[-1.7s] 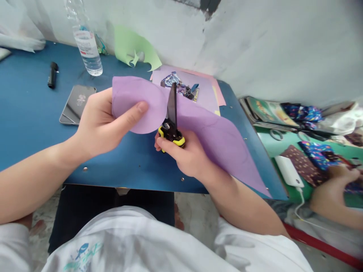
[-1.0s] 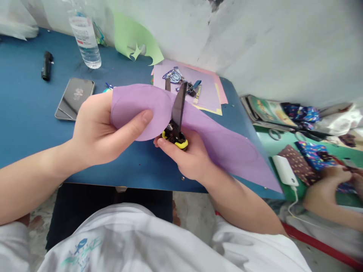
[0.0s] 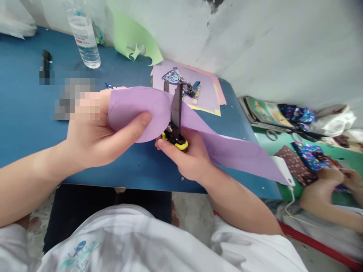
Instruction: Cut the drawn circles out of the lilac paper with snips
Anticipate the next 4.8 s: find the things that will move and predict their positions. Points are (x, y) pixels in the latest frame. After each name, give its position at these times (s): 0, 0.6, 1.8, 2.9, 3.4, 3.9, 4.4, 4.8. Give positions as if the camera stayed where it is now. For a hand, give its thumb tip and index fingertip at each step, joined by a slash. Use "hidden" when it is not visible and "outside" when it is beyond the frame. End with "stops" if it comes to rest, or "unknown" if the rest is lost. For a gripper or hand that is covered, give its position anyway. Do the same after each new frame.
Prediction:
lilac paper with drawn circle: (188, 119) (186, 118) (184, 121) (184, 121) (184, 121) (171, 115) (159, 109) (146, 132)
right hand: (153, 140)/(162, 147) (153, 140)/(158, 144) (154, 140)/(154, 138) (154, 142)/(155, 139) (155, 141)/(155, 136) (155, 141)/(161, 143) (156, 141)/(164, 146) (156, 142)/(164, 146)

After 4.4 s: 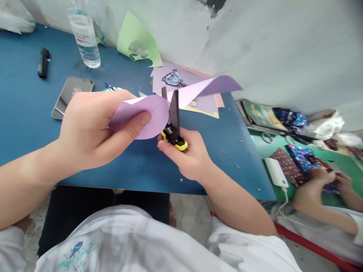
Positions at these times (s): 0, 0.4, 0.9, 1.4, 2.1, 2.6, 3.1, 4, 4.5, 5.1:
black and yellow snips: (174, 129) (173, 130) (173, 131) (171, 131) (169, 125) stops
lilac paper with drawn circle: (161, 110) (147, 133) (143, 139) (140, 139) (140, 128) (143, 139) (142, 137) stops
left hand: (143, 118)/(130, 130) (140, 122)/(129, 132) (138, 121)/(125, 133) (138, 121)/(126, 131) (149, 113)/(140, 117) (156, 123)/(150, 125) (152, 116)/(133, 135) (154, 118)/(138, 134) (153, 116)/(133, 135) (152, 118)/(128, 134)

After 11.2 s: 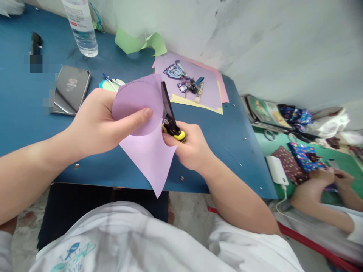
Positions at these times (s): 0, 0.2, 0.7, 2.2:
left hand: (154, 115)/(117, 131) (156, 116)/(118, 131) (155, 115)/(123, 131) (152, 105)/(125, 125)

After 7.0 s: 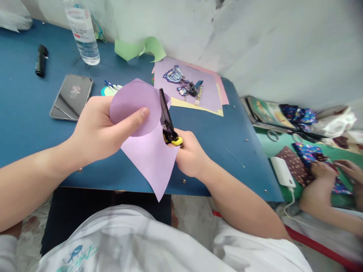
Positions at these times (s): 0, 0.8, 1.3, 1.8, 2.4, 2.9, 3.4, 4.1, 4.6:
left hand: (151, 115)/(121, 134) (150, 111)/(122, 130) (154, 115)/(125, 134) (156, 116)/(122, 133) (153, 118)/(123, 134) (155, 109)/(134, 126) (157, 118)/(127, 135) (154, 117)/(124, 134) (157, 117)/(129, 134)

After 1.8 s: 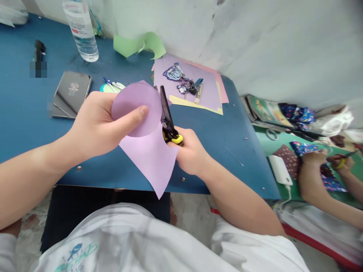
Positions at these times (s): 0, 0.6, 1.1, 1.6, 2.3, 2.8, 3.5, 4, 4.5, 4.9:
lilac paper with drawn circle: (145, 132) (145, 132) (145, 127) (146, 133) (145, 133) (145, 133) (146, 132) (138, 133) stops
left hand: (155, 113)/(121, 130) (152, 114)/(122, 131) (155, 106)/(133, 123) (156, 114)/(126, 132) (154, 113)/(123, 131) (157, 114)/(128, 131) (152, 111)/(126, 129) (151, 110)/(125, 130) (149, 110)/(119, 127) (149, 111)/(117, 130)

